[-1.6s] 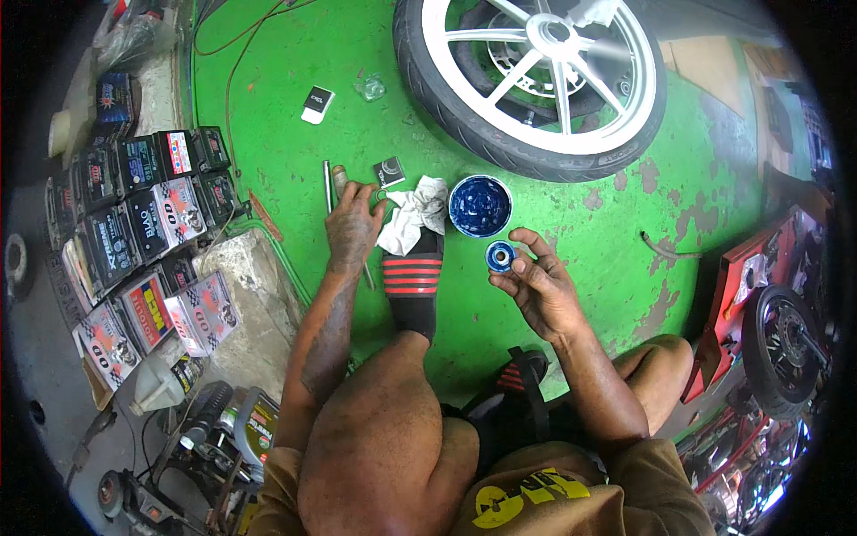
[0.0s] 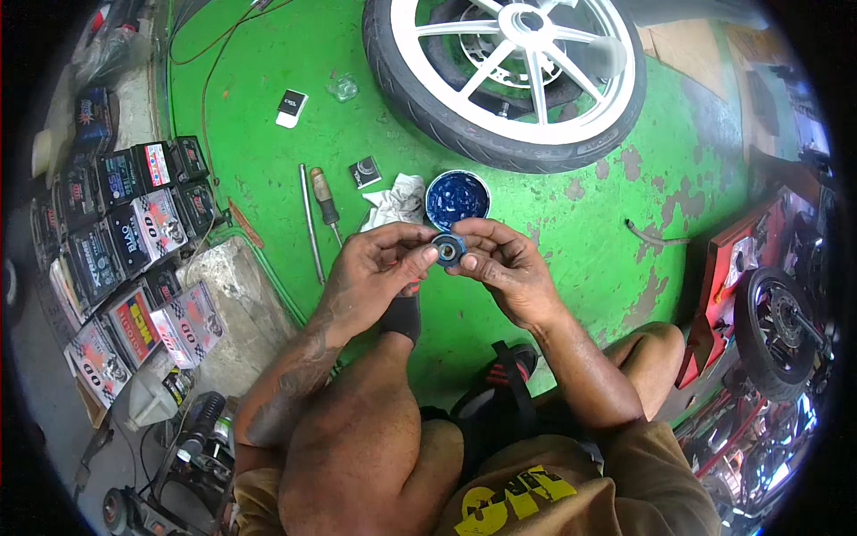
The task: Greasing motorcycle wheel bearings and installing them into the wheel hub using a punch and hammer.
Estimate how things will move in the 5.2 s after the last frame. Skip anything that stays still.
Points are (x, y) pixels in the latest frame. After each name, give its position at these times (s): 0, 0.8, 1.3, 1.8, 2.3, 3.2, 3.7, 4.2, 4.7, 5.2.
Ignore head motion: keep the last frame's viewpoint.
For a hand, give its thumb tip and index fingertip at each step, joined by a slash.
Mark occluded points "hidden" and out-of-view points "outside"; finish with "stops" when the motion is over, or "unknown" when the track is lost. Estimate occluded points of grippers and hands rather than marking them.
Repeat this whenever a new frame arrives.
small round wheel bearing: (447, 249) (437, 251) (418, 246) (363, 246) (326, 250) (428, 250) (468, 253) hidden hidden hidden
grease-stained white rag: (395, 204) (395, 204) (395, 204) (395, 204) (364, 243) (503, 219) (500, 269) (542, 279) (537, 226) (492, 211)
left hand: (433, 254)/(435, 240) (429, 259)/(423, 248) (408, 257)/(403, 240) (357, 256)/(353, 245) (320, 258)/(313, 248) (417, 259)/(413, 239) (440, 273)/(456, 241) (433, 220)/(442, 200) (498, 246)/(495, 191) (424, 224)/(409, 186)
right hand: (465, 260)/(454, 228) (451, 255)/(444, 238) (431, 261)/(426, 236) (394, 272)/(390, 237) (386, 222)/(392, 219) (522, 201)/(470, 187) (491, 235)/(449, 225) (508, 287)/(499, 246) (508, 208)/(503, 179) (505, 196)/(496, 177)

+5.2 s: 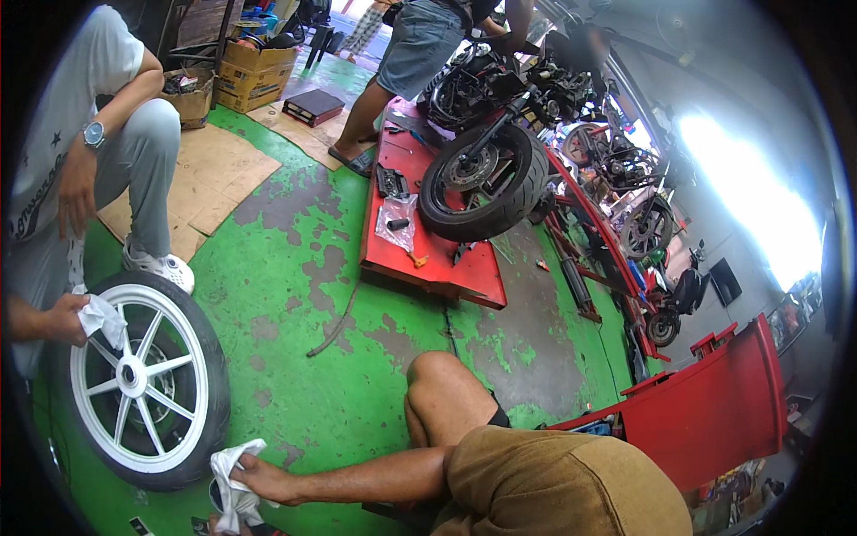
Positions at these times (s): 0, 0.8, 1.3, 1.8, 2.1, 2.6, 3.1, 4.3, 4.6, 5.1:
grease-stained white rag: (236, 488) (235, 511) (228, 506) (230, 511) (223, 522) (223, 531) outside stops
left hand: (240, 523)/(211, 517) (215, 534)/(202, 523) outside outside outside outside outside outside stops
right hand: (229, 475)/(221, 466) (237, 509)/(225, 500) (232, 506)/(229, 503) (231, 507)/(237, 509) (226, 512)/(235, 523) (224, 526)/(240, 527) (237, 529)/(228, 529) outside outside outside

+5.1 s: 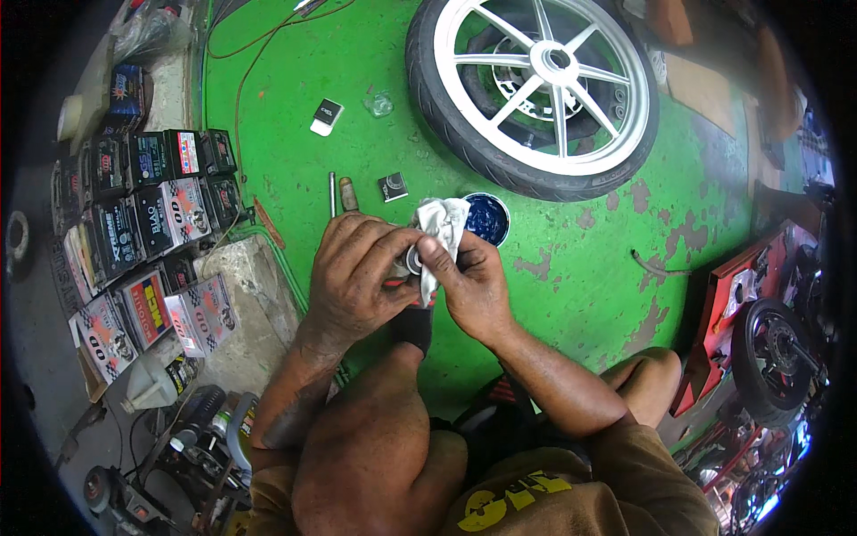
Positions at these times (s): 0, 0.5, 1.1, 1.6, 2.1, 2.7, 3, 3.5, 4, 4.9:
small round wheel bearing: (415, 259) (370, 223) (390, 249) (398, 248) (415, 270) (429, 252) (428, 251) (459, 198) (443, 129) (388, 122)
grease-stained white rag: (439, 236) (485, 218) (422, 243) (438, 237) (452, 243) (495, 245) (490, 230) (541, 228) (563, 56) (560, 58)
left hand: (427, 274)/(418, 233) (337, 225)/(379, 208) (388, 270)/(394, 226) (397, 269)/(402, 228) (424, 291)/(422, 247) (430, 277)/(438, 237) (436, 271)/(460, 232) (456, 216)/(478, 178) (448, 147)/(452, 111) (396, 142)/(397, 105)
right hand: (424, 244)/(412, 241) (469, 249)/(469, 227) (404, 272)/(399, 252) (418, 263)/(413, 247) (434, 276)/(422, 254) (475, 263)/(461, 248) (469, 263)/(453, 242) (547, 230)/(546, 209) (552, 83)/(547, 73) (576, 69)/(569, 64)

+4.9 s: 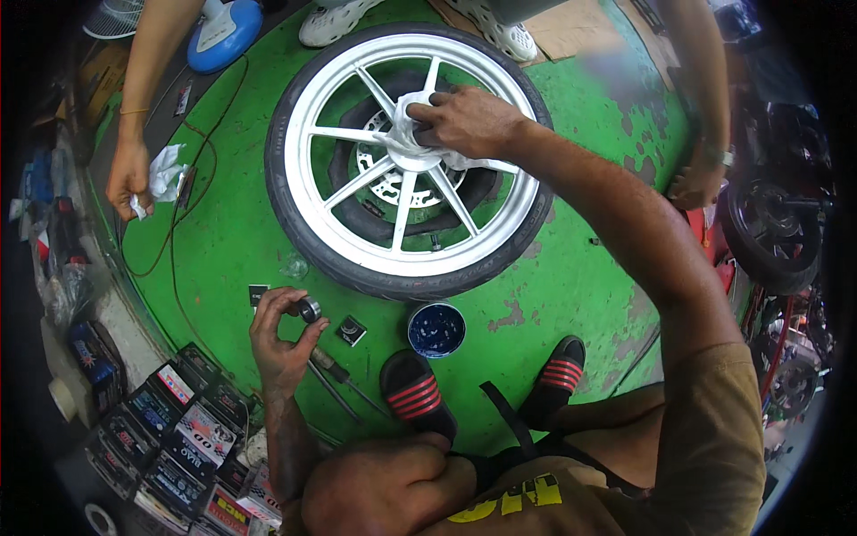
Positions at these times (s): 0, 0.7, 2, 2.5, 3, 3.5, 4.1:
small round wheel bearing: (308, 310) (355, 244) (424, 143) (414, 142) stops
grease-stained white rag: (418, 131) (525, 242) (557, 278) (420, 392) (367, 417) stops
steel punch rod: (332, 390) (332, 390) (332, 390) (332, 390) (325, 370) (452, 275) (576, 311)
left hand: (325, 323)/(304, 295) (370, 264)/(361, 224) (423, 133)/(413, 135) (301, 359)/(291, 358) (341, 408)/(335, 406) (340, 379)/(324, 372) (605, 190)/(609, 199)
right hand: (440, 132)/(431, 128) (586, 195)/(543, 204) (533, 250)/(540, 257) (411, 383)/(390, 381) (343, 396)/(336, 371) (440, 305)/(434, 296) (610, 345)/(610, 332)

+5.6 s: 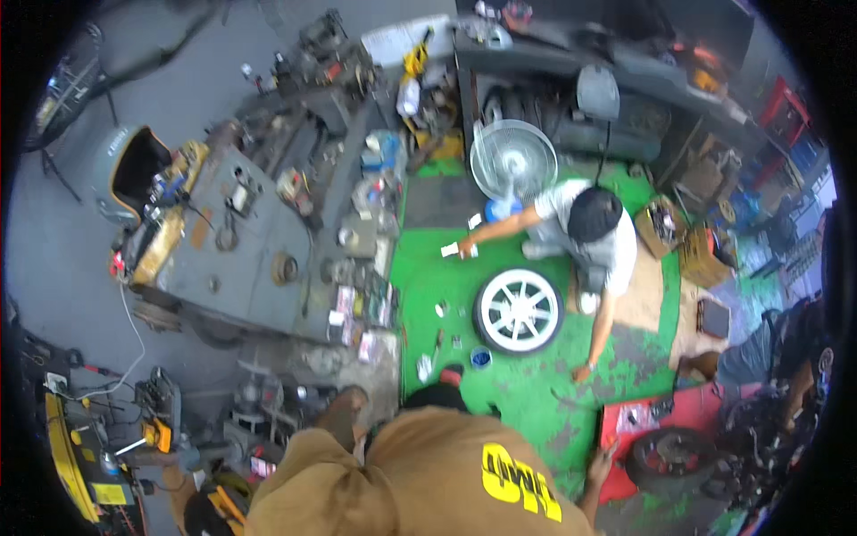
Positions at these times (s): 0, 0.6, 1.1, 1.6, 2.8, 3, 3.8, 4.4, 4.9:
steel punch rod: hidden hidden (529, 408) (519, 384) (476, 408) (464, 421) (514, 344) (532, 295) (527, 297)
brass hammer with orange handle: hidden hidden (330, 72) (333, 69) (480, 381) (456, 395) (419, 366) (490, 300) (515, 294)
left hand: (368, 396)/(360, 399) (371, 253)/(367, 249) (331, 89)/(329, 76) (330, 76)/(332, 77) (461, 367)/(461, 350) (434, 393)/(446, 360) (416, 380)/(418, 385) (478, 311)/(479, 302) (504, 303)/(506, 291)
right hand: (600, 440)/(608, 437) (554, 410)/(551, 418) (528, 405)/(525, 412) (509, 376)/(510, 392) (469, 398)/(490, 373) (453, 418)/(468, 393) (511, 344)/(511, 346) (527, 293)/(528, 292) (526, 299)/(527, 298)

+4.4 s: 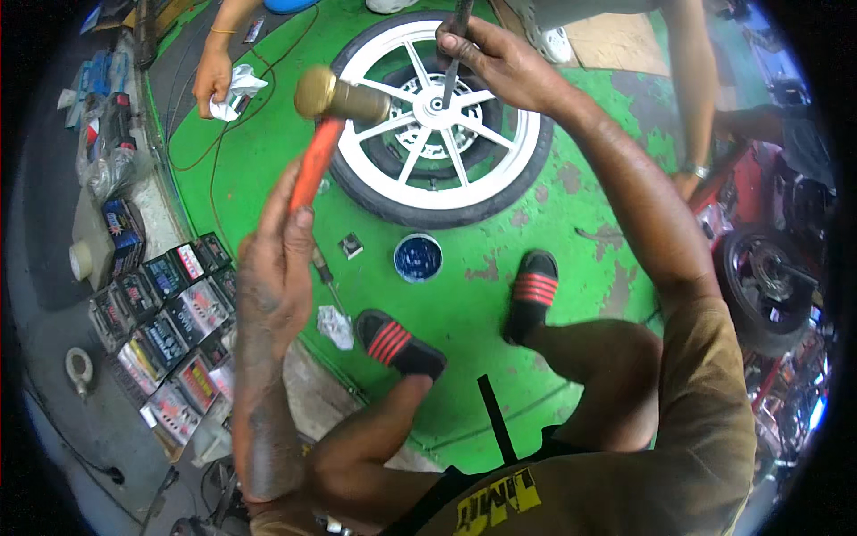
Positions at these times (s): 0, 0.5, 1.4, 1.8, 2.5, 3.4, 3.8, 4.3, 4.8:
steel punch rod: (455, 48) (448, 63) (454, 70) (452, 74) (438, 69) (440, 58) (439, 57) (441, 57) (449, 59)
brass hammer with orange handle: (320, 141) (393, 51) (447, 18) (447, 34) (388, 37) (396, 26) (391, 12) (419, 29) outside
left hand: (301, 211)/(293, 170) (363, 114)/(344, 65) (433, 76)/(394, 25) (429, 105)/(400, 55) (374, 107)/(333, 61) (394, 95)/(345, 42) (411, 58)/(351, 14) (420, 72)/(375, 26) (381, 44)/(338, 27)
right hand: (440, 44)/(437, 46) (446, 68)/(447, 61) (459, 86)/(456, 83) (455, 93)/(456, 90) (443, 82)/(438, 81) (444, 65)/(442, 63) stops

